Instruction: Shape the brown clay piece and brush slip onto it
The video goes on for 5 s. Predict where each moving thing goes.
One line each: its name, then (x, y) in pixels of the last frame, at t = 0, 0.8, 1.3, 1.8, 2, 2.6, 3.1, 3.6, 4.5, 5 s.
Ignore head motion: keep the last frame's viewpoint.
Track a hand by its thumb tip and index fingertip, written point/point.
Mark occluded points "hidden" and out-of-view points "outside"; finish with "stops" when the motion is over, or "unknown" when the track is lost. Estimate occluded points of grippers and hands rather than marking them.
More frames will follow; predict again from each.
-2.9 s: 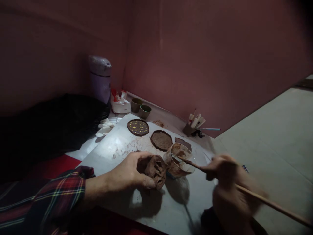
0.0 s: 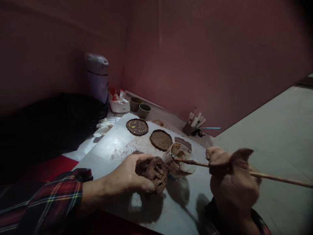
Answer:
long wooden paintbrush: (240, 172) (211, 207) (230, 200) (248, 188) (240, 180) (242, 181) (233, 205) (238, 190) (244, 169) (239, 200)
left hand: (160, 192)/(165, 171) (161, 195)/(166, 173) (161, 196)/(165, 173) (162, 196)/(166, 172) (163, 193)/(166, 173) (163, 194)/(167, 173) (163, 197)/(166, 176) (161, 199)/(166, 175) (160, 194)/(164, 177) (161, 198)/(166, 177)
right hand: (249, 150)/(220, 169) (214, 196)/(189, 205) (226, 177)/(201, 196) (241, 166)/(225, 183) (193, 155)/(184, 168) (251, 159)/(212, 180) (223, 182)/(194, 193) unknown

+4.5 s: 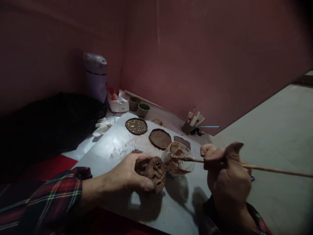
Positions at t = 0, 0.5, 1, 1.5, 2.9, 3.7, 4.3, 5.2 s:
brown sculpted clay piece: (153, 173) (153, 175) (152, 178) (153, 175) (152, 176) (155, 182) (150, 170) (149, 162)
long wooden paintbrush: (240, 166) (233, 195) (247, 210) (243, 166) (244, 224) (248, 210) (240, 210) (214, 225)
left hand: (158, 191)/(162, 174) (159, 194)/(164, 175) (157, 198)/(165, 174) (157, 194)/(165, 171) (156, 195)/(164, 171) (157, 202)/(167, 175) (153, 186)/(161, 168) (152, 174)/(157, 156)
right hand: (238, 145)/(213, 165) (214, 167)/(192, 188) (251, 183)/(210, 199) (210, 148)/(190, 166) (241, 200)/(196, 201) (257, 188)/(213, 203) (189, 176)/(189, 177) (197, 202)/(193, 203)

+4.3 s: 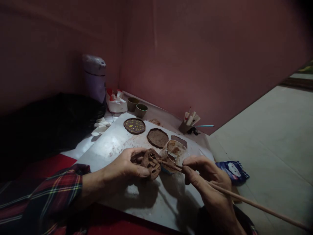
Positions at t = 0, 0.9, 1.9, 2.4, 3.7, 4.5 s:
brown sculpted clay piece: (149, 163) (147, 156) (150, 159) stops
long wooden paintbrush: (227, 192) (206, 205) (229, 181) (226, 156) (193, 201) hidden
left hand: (152, 177)/(159, 161) (151, 166)/(155, 151) (155, 172)/(158, 153) (154, 174)/(160, 152) (153, 177)/(160, 154) (154, 177)/(157, 153)
right hand: (185, 167)/(184, 168) (191, 189)/(187, 188) (190, 154)/(193, 148) (184, 148)/(179, 145) (177, 180)/(167, 184) unknown

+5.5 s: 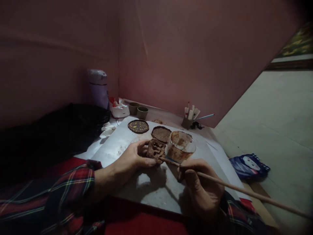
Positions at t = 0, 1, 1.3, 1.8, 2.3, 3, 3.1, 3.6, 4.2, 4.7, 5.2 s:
brown sculpted clay piece: (156, 151) (156, 153) (157, 153) (157, 153) (156, 151) (157, 155) (156, 153) (149, 142) (155, 147) (156, 150) (156, 150)
long wooden paintbrush: (225, 183) (224, 181) (224, 180) (226, 177) (223, 178) (211, 190) (207, 189) (234, 170) (239, 151) (214, 175) (201, 184)
left hand: (162, 164)/(162, 144) (163, 169)/(163, 146) (163, 164)/(166, 146) (162, 163)/(165, 146) (162, 161)/(162, 142) (162, 160)/(164, 145) (161, 156)/(161, 143) (153, 143)/(149, 133) (156, 149)/(157, 137) (159, 151)/(160, 142) (157, 150)/(157, 140)
right hand: (187, 171)/(180, 170) (189, 169)/(185, 173) (191, 169)/(186, 170) (193, 163)/(185, 171) (200, 166)/(190, 172) (179, 174)/(175, 181) (180, 175)/(174, 181) (207, 156)/(204, 154) (214, 140)/(206, 143) (194, 167)/(187, 169) (182, 172)/(176, 172)

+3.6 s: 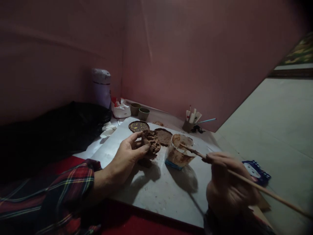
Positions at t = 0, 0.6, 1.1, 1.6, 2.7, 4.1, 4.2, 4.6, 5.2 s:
brown sculpted clay piece: (150, 144) (156, 149) (157, 152) stops
long wooden paintbrush: (240, 177) (244, 157) (218, 181) (204, 190) (236, 149) (233, 172) (235, 167) (235, 149) (227, 164)
left hand: (154, 145)/(150, 134) (158, 151)/(159, 139) (160, 153)/(161, 144) (159, 152)/(158, 142) (160, 153)/(161, 143) stops
right hand: (210, 160)/(207, 158) (218, 144)/(210, 147) (197, 171)/(189, 174) (184, 176)/(177, 175) (197, 148)/(190, 153) (238, 166)/(219, 169) (229, 158)/(215, 160) (204, 147)/(197, 150) (215, 156)/(202, 161)

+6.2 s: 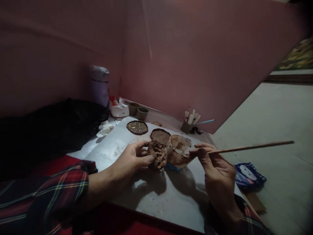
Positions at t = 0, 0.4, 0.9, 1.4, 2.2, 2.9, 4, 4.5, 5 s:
long wooden paintbrush: (235, 149) (240, 158) (228, 175) (235, 157) (231, 165) (227, 173) (231, 166) (230, 168) hidden
right hand: (198, 149)/(193, 151) (237, 148)/(223, 149) (200, 167)/(189, 166) (210, 148)/(204, 148) (209, 158)/(198, 160) (204, 165)/(194, 167) (222, 157)/(208, 162) (202, 162)/(197, 167) unknown

